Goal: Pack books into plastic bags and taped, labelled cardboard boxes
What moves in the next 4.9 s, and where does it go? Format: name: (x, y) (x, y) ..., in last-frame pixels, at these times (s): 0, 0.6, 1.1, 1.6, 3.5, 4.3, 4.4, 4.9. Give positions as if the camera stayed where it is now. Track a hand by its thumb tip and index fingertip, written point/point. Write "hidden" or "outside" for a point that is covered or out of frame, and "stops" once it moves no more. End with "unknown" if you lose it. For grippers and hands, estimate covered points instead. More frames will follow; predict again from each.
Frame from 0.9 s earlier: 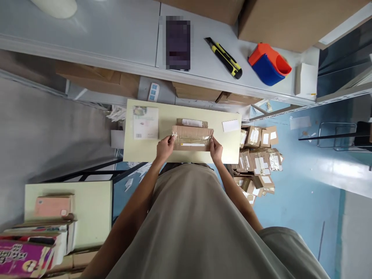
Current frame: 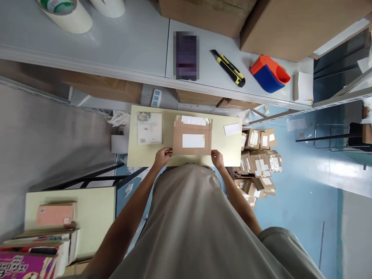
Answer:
white book in plastic bag: (149, 128) (149, 128) (149, 128) (149, 128) (143, 139) (212, 125) (209, 129) (203, 136)
left hand: (173, 150)/(174, 148) (169, 127)/(170, 124) (186, 140)/(172, 131) (174, 138)/(170, 133) (132, 132)/(140, 136) (207, 127)/(205, 125) (203, 130)/(204, 127) (194, 135)/(198, 134)
right hand: (212, 151)/(210, 152) (220, 133)/(216, 132) (212, 139)/(214, 140) (216, 137)/(216, 138) (144, 147)/(146, 145) (212, 141)/(212, 134) (212, 143)/(212, 136) (210, 142)/(212, 132)

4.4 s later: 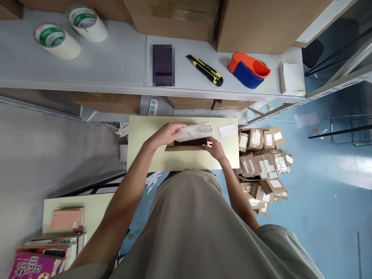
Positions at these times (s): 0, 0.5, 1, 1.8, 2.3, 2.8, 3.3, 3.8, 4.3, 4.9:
orange and blue tape dispenser: (249, 71) (249, 71) (249, 71) (249, 71) (249, 71) (249, 71) (249, 71) (245, 68) (240, 77) (192, 138)
small brown cardboard box: (187, 143) (187, 136) (187, 137) (188, 135) (186, 134) (188, 143) (189, 142) (185, 141) stops
white book in plastic bag: (194, 131) (191, 139) (195, 140) (184, 134) hidden hidden hidden hidden hidden hidden
left hand: (187, 132)/(189, 130) (181, 138)/(186, 137) (184, 142)/(190, 141) (179, 144)/(172, 131) (171, 136)/(172, 130) (172, 142)/(172, 141) (172, 136)/(168, 127) (232, 94)/(237, 81) (218, 112)/(220, 105) (185, 154)/(184, 153)
right hand: (203, 145)/(203, 139) (201, 144)/(203, 134) (199, 145)/(202, 135) (196, 147)/(203, 130) (200, 136)/(201, 132) (203, 144)/(203, 140) (212, 133)/(212, 130) (247, 69)/(252, 58) (236, 88)/(241, 83) (185, 148)/(191, 144)

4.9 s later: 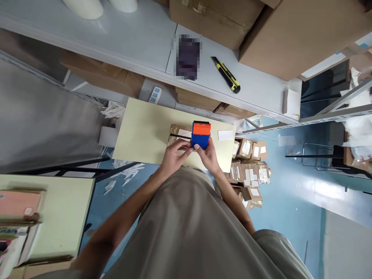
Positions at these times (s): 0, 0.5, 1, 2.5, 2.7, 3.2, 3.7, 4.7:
orange and blue tape dispenser: (201, 135) (177, 148) (168, 151) (170, 135) (166, 135) (167, 136) (193, 142) (203, 141)
small brown cardboard box: (182, 136) (182, 136) (182, 136) (175, 137) (177, 137) (176, 137) (184, 138) (191, 139)
left hand: (195, 149)/(192, 148) (157, 133)/(165, 138) (151, 141)/(154, 144) (171, 135)/(172, 137) (170, 138)/(168, 135) (174, 144)/(176, 135) (173, 143)/(176, 135) (174, 134)/(173, 136)
right hand: (196, 144)/(198, 141) (172, 157)/(183, 151) (162, 157)/(175, 155) (161, 136)/(179, 139) (154, 136)/(179, 140) (158, 140)/(177, 140) (186, 144)/(201, 146) (201, 142)/(203, 139)

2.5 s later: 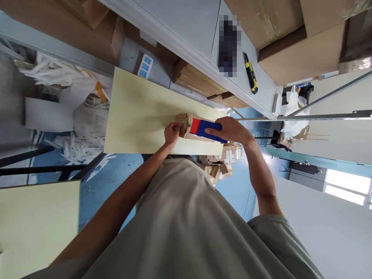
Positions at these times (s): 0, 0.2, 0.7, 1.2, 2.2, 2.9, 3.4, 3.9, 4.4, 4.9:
orange and blue tape dispenser: (208, 129) (208, 130) (206, 131) (219, 134) (215, 131) (230, 134) (223, 134) (225, 134) (274, 100) (266, 94)
small brown cardboard box: (189, 126) (189, 126) (194, 128) (201, 129) (203, 129) (200, 129) (199, 129) (201, 129) (245, 134) (231, 131)
left hand: (181, 123)/(181, 126) (178, 126)/(174, 122) (186, 133)/(189, 124) (185, 132)/(187, 124) (186, 123)/(184, 125) (185, 122)/(183, 125) (185, 123)/(183, 125) (189, 122)/(185, 120) (269, 119)/(276, 109) (228, 122)/(227, 113)
right hand: (203, 131)/(217, 133) (202, 131)/(219, 134) (200, 134)/(215, 134) (214, 136)/(225, 138) (215, 133)/(212, 129) (229, 135)/(230, 134) (223, 136)/(224, 135) (225, 136)/(226, 136) (269, 111)/(268, 102) (257, 109)/(260, 97)

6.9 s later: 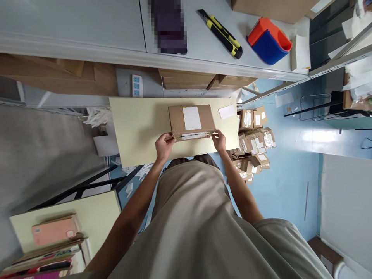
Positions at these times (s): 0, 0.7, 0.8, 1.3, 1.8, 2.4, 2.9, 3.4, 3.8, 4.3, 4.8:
white shipping label: (227, 112) (227, 112) (227, 112) (222, 111) (223, 111) (232, 107) (218, 109) (216, 109) (217, 110) (216, 112) (237, 113)
left hand: (175, 139)/(174, 135) (213, 119)/(211, 120) (219, 117)/(218, 118) (217, 116)/(216, 114) (216, 114)/(216, 112) (219, 104)/(217, 109) (219, 100)/(214, 108) (214, 101)/(211, 105) (214, 103)/(212, 105) (216, 103)/(209, 112) (222, 117)/(218, 122)
right hand: (211, 132)/(211, 133) (233, 117)/(231, 117) (233, 114)/(232, 113) (229, 113)/(228, 111) unknown

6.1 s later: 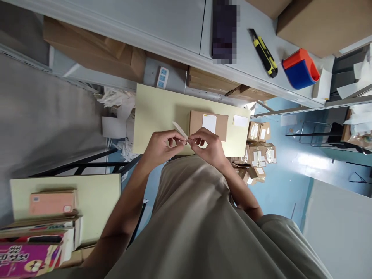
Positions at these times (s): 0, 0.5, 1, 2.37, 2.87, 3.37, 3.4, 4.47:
white shipping label: (181, 130) (177, 131) (205, 135) (224, 136) (218, 132) (210, 128) (209, 128) (206, 126)
left hand: (186, 143)/(185, 144) (132, 121)/(130, 121) (156, 107)/(148, 102) (220, 135)/(214, 137) (216, 133)/(208, 135) (206, 127)/(203, 129) (205, 127)/(203, 129) (201, 126)/(201, 129)
right hand: (188, 140)/(186, 142) (192, 138)/(193, 142) (211, 137)/(210, 140) (232, 137)/(228, 141) (223, 129)/(224, 133) (214, 122)/(218, 127) (213, 122)/(217, 127) (214, 122)/(212, 125)

